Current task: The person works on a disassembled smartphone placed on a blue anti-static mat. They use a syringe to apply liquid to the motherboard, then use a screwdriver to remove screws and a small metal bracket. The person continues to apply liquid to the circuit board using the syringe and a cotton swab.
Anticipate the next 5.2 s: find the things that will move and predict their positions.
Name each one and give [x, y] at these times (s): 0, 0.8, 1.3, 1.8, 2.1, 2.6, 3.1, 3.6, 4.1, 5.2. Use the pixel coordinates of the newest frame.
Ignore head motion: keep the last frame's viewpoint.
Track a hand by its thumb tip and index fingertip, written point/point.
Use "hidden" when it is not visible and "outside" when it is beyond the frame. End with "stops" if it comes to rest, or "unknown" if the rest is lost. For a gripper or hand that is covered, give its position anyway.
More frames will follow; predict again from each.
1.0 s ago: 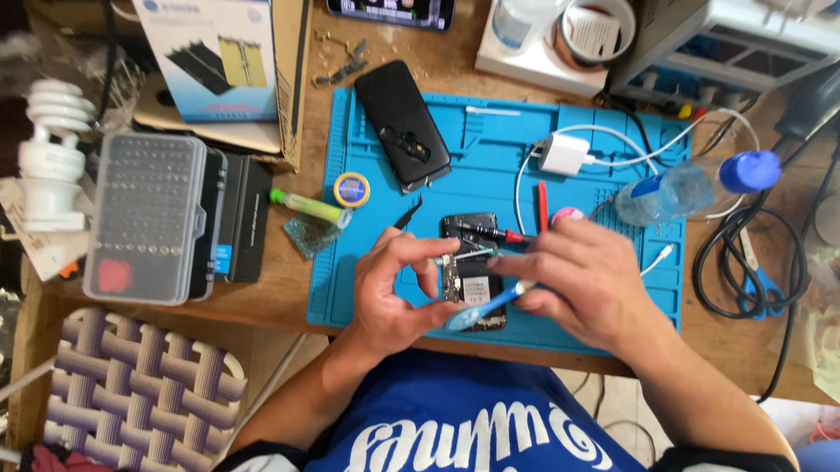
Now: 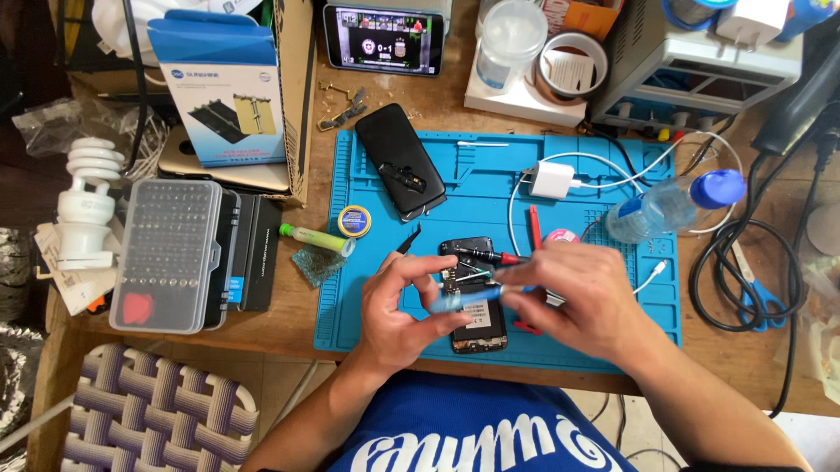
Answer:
blue and white toothbrush: [478, 296] [487, 276] [487, 297] [487, 289] [491, 281] [473, 302] [483, 277] [483, 284] [492, 284] [492, 302]
small circuit board: [449, 286] [448, 298] [449, 298] [428, 291] [431, 292] [428, 282] [436, 285] [467, 299] [471, 299] [444, 278]
left hand: [473, 320]/[450, 259] [469, 331]/[452, 265] [464, 328]/[452, 268] [445, 315]/[429, 259] [446, 315]/[427, 259] [447, 305]/[427, 254] [458, 317]/[434, 259] [482, 307]/[459, 280] [488, 314]/[458, 291] [463, 309]/[437, 254]
right hand: [496, 295]/[498, 283] [512, 280]/[515, 269] [507, 298]/[517, 290] [506, 296]/[513, 279] [513, 284]/[522, 271] [498, 306]/[501, 284] [505, 280]/[515, 271] [471, 313]/[485, 286] [481, 295]/[487, 310] [524, 295]/[529, 272]

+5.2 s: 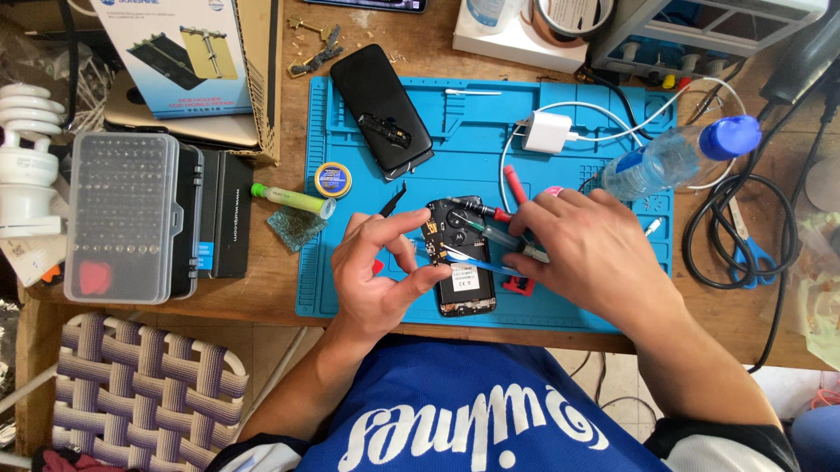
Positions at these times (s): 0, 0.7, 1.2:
clear syringe with green tip: [509, 240] [564, 212] [542, 262]
right hand: [518, 257]/[523, 234] [555, 226]/[599, 200] [538, 263]/[566, 261]

